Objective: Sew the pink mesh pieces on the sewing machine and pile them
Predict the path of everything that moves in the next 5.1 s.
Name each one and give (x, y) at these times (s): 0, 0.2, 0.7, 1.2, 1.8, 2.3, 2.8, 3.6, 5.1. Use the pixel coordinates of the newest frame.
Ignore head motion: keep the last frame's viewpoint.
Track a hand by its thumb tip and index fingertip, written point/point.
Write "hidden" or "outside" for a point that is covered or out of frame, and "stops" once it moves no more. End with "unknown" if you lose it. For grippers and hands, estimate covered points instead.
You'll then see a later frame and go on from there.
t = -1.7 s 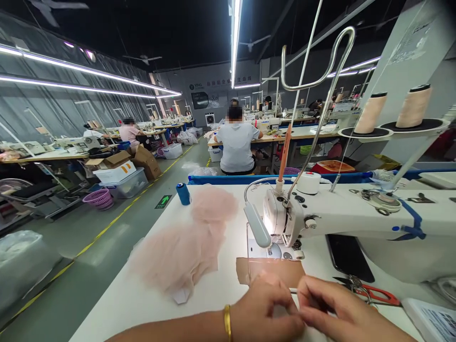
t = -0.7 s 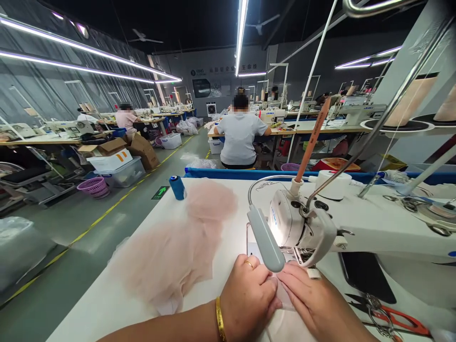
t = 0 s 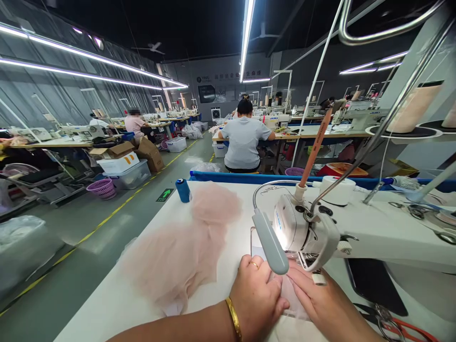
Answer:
pink mesh piece: (290, 304) (290, 305) (282, 286) (293, 281) (287, 287) (280, 288) (279, 288) (274, 269) (276, 280)
left hand: (288, 303)/(276, 287) (288, 303)/(276, 285) (266, 290)/(281, 277) (281, 280)/(279, 279) (277, 292)/(273, 298) (273, 285)/(270, 287) (273, 279)/(270, 284) (274, 278)/(265, 263) (276, 293)/(270, 302)
right hand: (296, 278)/(279, 265) (298, 278)/(279, 264) (295, 313)/(289, 305) (301, 277)/(285, 268) (291, 328)/(295, 320) (293, 314)/(284, 292) (292, 302)/(282, 286) (296, 290)/(285, 276) (299, 296)/(282, 286)

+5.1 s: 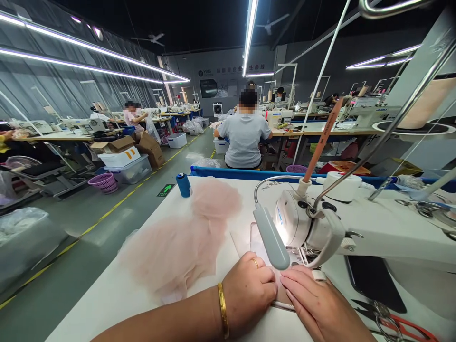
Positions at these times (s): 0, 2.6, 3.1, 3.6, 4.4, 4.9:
pink mesh piece: (274, 276) (207, 207) hidden hidden hidden hidden
pink mesh piece: hidden (180, 267) (259, 306) (259, 305) (274, 322) (287, 309)
left hand: (274, 288)/(268, 297) (178, 275)/(174, 282) outside (238, 297)/(237, 286) (276, 303)/(274, 286) (279, 316)/(272, 294)

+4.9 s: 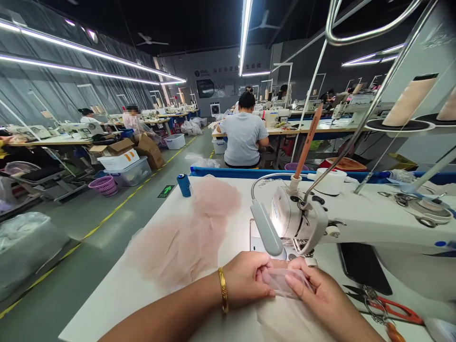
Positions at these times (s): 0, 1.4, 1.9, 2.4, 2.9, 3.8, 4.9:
pink mesh piece: (284, 294) (283, 301) (282, 302) (281, 305) (281, 305) (283, 298) (283, 291)
left hand: (276, 301)/(270, 282) (278, 282)/(271, 286) (280, 283)/(277, 281) (281, 285)/(278, 274) (287, 285)/(280, 282) (275, 270)/(272, 282) (277, 272)/(272, 269)
right hand: (286, 274)/(288, 286) (279, 284)/(283, 279) (284, 275)/(290, 293) (284, 277)/(290, 295) (286, 275)/(293, 294) (287, 269)/(275, 266) (291, 265)/(278, 250)

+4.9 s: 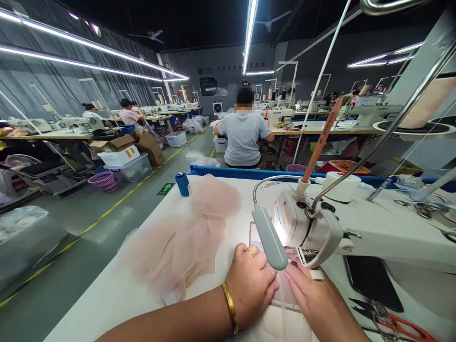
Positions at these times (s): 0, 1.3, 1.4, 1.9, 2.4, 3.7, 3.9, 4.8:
pink mesh piece: (284, 302) (289, 277) (288, 277) (283, 290) (283, 280) (280, 277) (280, 280) (277, 270)
right hand: (293, 275)/(279, 257) (301, 273)/(289, 273) (301, 277)/(292, 283) (292, 303)/(290, 310) (284, 300)/(281, 284) (293, 291)/(282, 284) (299, 291)/(284, 290) (291, 281)/(280, 264)

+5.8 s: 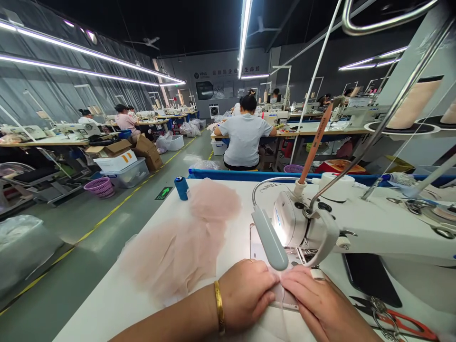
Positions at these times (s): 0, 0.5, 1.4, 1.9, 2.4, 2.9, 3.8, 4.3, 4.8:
pink mesh piece: (281, 290) (282, 289) (280, 288) (285, 281) (285, 282) (287, 269) (281, 281) (279, 281) (277, 269)
left hand: (276, 303)/(273, 294) (277, 296)/(272, 295) (268, 300)/(276, 281) (274, 293)/(277, 299) (274, 300)/(274, 293) (285, 282)/(282, 270) (275, 288)/(271, 296) (270, 284)/(266, 295) (270, 269)/(268, 275)
right hand: (302, 294)/(280, 285) (302, 295)/(282, 284) (291, 303)/(288, 302) (295, 296)/(290, 304) (294, 297)/(290, 302) (294, 277)/(289, 276) (299, 293)/(285, 290) (300, 295)/(282, 286) (292, 280)/(278, 266)

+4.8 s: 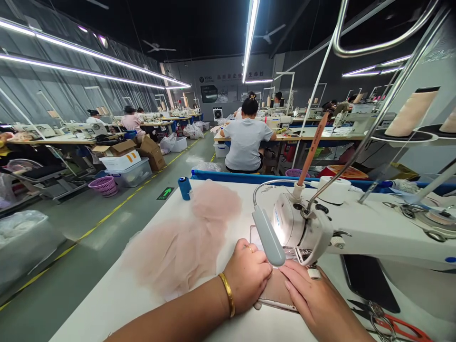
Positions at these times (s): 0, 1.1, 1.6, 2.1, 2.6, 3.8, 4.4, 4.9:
pink mesh piece: (275, 270) (264, 270) (256, 293) (255, 299) (282, 306) (284, 308) (285, 312) (286, 315)
left hand: (268, 269)/(266, 275) (268, 298)/(256, 281) (256, 280)/(250, 278) (243, 263)/(246, 263) (265, 287)/(276, 286) (272, 283)/(279, 287) outside (276, 286)/(271, 295)
right hand: (290, 281)/(277, 267) (286, 291)/(269, 277) (268, 323)/(253, 303) (279, 336)/(269, 326) (287, 286)/(280, 291) (289, 293)/(282, 284) unknown

